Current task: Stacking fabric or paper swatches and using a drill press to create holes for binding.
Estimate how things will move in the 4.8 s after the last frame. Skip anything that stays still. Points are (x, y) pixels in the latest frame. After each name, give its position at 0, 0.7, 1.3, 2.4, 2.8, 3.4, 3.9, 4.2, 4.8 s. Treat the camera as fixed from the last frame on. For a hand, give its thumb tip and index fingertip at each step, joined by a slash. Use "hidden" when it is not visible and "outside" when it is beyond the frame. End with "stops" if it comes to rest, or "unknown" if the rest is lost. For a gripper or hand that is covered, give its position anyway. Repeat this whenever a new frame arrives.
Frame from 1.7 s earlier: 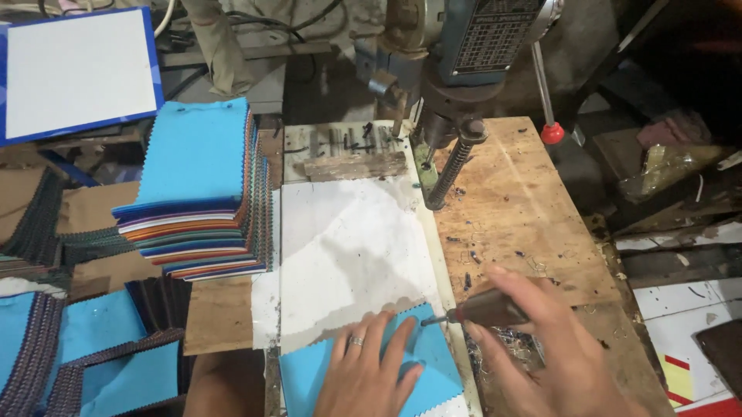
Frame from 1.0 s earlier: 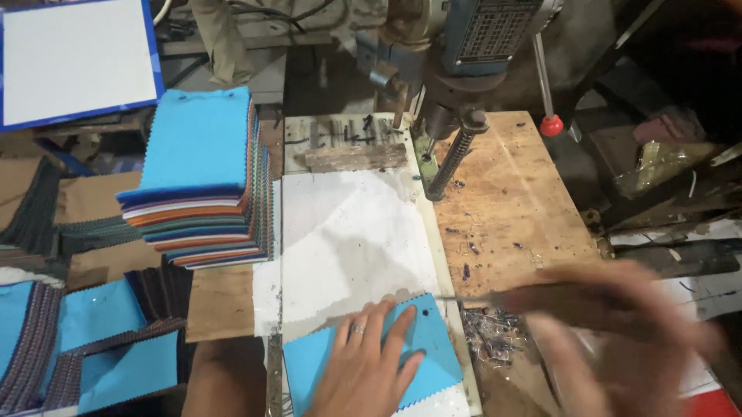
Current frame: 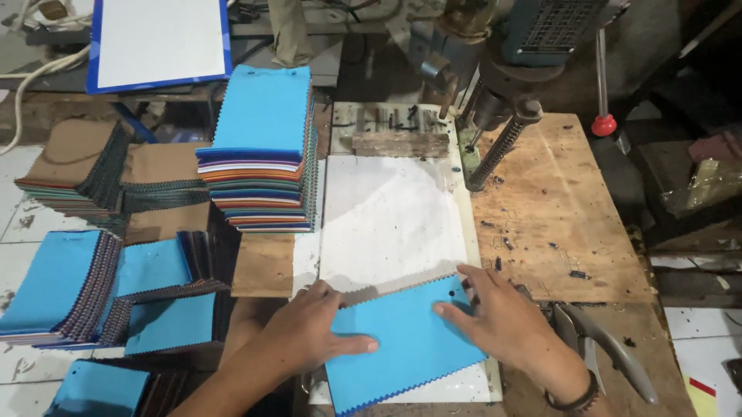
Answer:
clipped swatch stack with blue and green faces: (403, 342) (386, 343) (381, 328) (372, 327) (373, 329) (374, 329) (375, 331) (378, 334) (382, 345)
left hand: (376, 345)/(337, 326) (362, 350)/(350, 303) (316, 376)/(311, 360) (319, 314)/(307, 292) (321, 294)/(311, 276) (324, 313)/(310, 259) (314, 342)/(301, 276) (315, 344)/(307, 272) (356, 349)/(343, 299)
right hand: (437, 306)/(459, 269) (429, 329)/(416, 292) (371, 390)/(372, 346) (368, 356)/(363, 327) (368, 355)/(363, 328) (369, 354)/(362, 326) (372, 353)/(365, 324) (391, 334)/(384, 301) (422, 348)/(426, 317)

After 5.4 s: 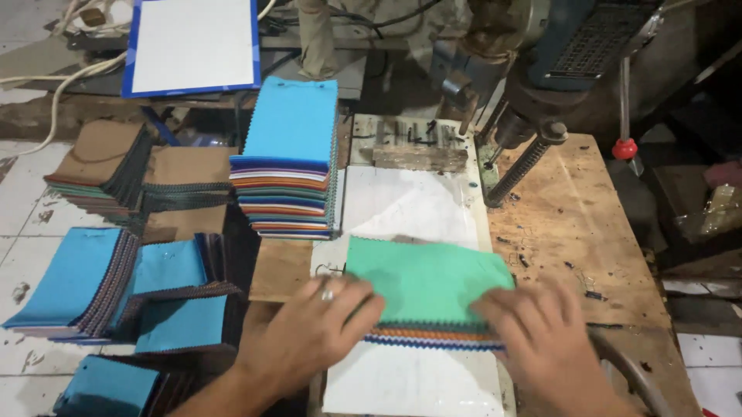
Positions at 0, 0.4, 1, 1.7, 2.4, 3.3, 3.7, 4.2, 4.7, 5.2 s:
clipped swatch stack with blue and green faces: (425, 292) (426, 360) (420, 360) (424, 361) (430, 357) (413, 358) stops
left hand: (357, 311)/(375, 298) (350, 415)/(348, 367) outside/(349, 372) outside/(351, 349) (386, 416)/(405, 315) outside/(383, 356) (351, 411)/(368, 386) (369, 411)/(379, 378) (367, 392)/(376, 330) (368, 394)/(375, 330)
right hand: (481, 330)/(473, 304) (476, 408)/(475, 340) (365, 329)/(365, 312) (400, 325)/(399, 292) (512, 339)/(499, 310) (468, 399)/(478, 345) (479, 406)/(488, 386) (488, 409)/(494, 367) (477, 333)/(478, 323) (479, 329)/(487, 311)

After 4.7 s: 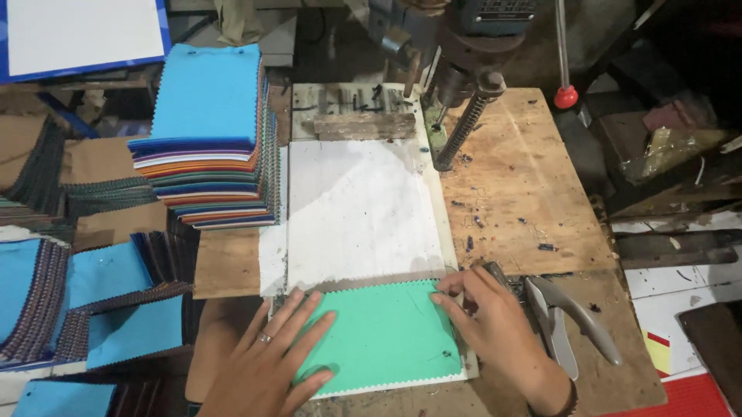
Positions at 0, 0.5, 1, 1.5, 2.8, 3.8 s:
left hand: (333, 375)/(334, 312) (333, 377)/(332, 312) (309, 331)/(309, 286) (310, 314)/(316, 285) (280, 371)/(255, 322) (289, 329)/(286, 327)
right hand: (438, 301)/(439, 290) (440, 296)/(447, 277) (449, 314)/(448, 282) (450, 369)/(443, 341) (407, 308)/(428, 286) (416, 313)/(434, 280)

